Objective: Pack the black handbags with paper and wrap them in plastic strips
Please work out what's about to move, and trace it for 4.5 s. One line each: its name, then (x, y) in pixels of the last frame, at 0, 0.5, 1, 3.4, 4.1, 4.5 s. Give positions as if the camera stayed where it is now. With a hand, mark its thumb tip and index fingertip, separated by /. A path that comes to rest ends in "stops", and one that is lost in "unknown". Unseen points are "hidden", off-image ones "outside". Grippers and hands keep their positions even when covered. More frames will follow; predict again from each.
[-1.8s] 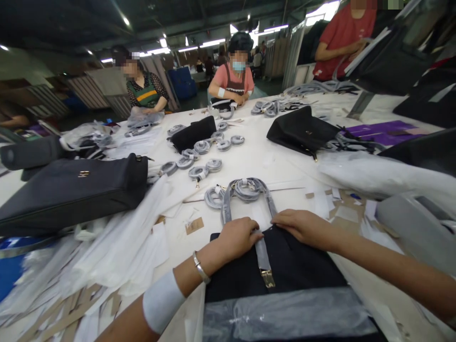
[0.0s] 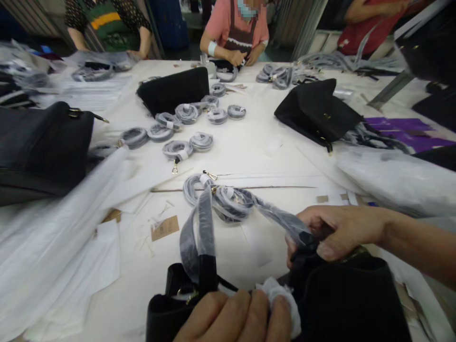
black handbag with plastic-wrapped clasp strap: (285, 309) (294, 314) (281, 314) (284, 252) (170, 39) (171, 77)
right hand: (324, 261)/(293, 257) (328, 245)/(301, 259) (284, 274)/(277, 275) (404, 243)/(359, 221) unknown

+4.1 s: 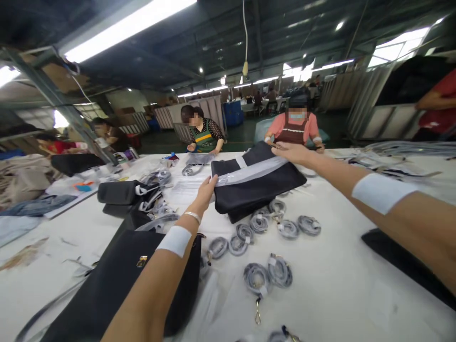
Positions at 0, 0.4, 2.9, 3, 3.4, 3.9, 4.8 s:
black handbag with plastic-wrapped clasp strap: (255, 177) (248, 189) stops
left hand: (220, 178)/(216, 179) (234, 207)/(229, 196) unknown

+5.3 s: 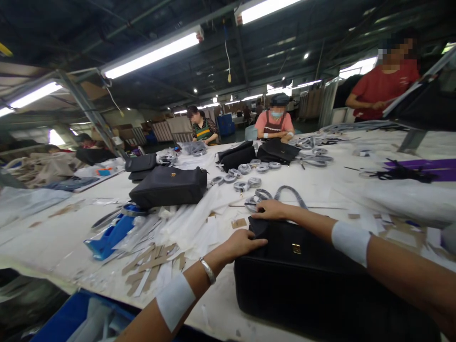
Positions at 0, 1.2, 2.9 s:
black handbag with gold lock: (317, 276) (304, 271) (311, 275)
left hand: (268, 241)/(258, 250) (257, 227)/(253, 225) unknown
right hand: (252, 217)/(257, 217) (255, 198)/(260, 205) (256, 233)/(248, 220)

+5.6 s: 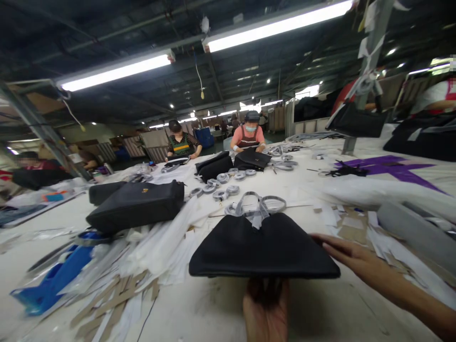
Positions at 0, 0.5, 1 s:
black handbag with gold lock: (264, 249) (262, 248) (275, 271)
left hand: (257, 274)/(258, 269) (246, 286)/(245, 286) (196, 289)/(186, 262)
right hand: (323, 245)/(309, 236) (306, 249)/(309, 228) (346, 301)/(338, 267)

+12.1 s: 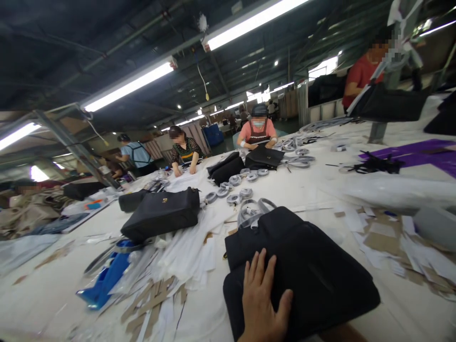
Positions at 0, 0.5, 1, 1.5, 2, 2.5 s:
black handbag with gold lock: (296, 276) (289, 267) (299, 282) (305, 287) stops
translucent plastic strip: hidden hidden hidden outside outside (162, 320)

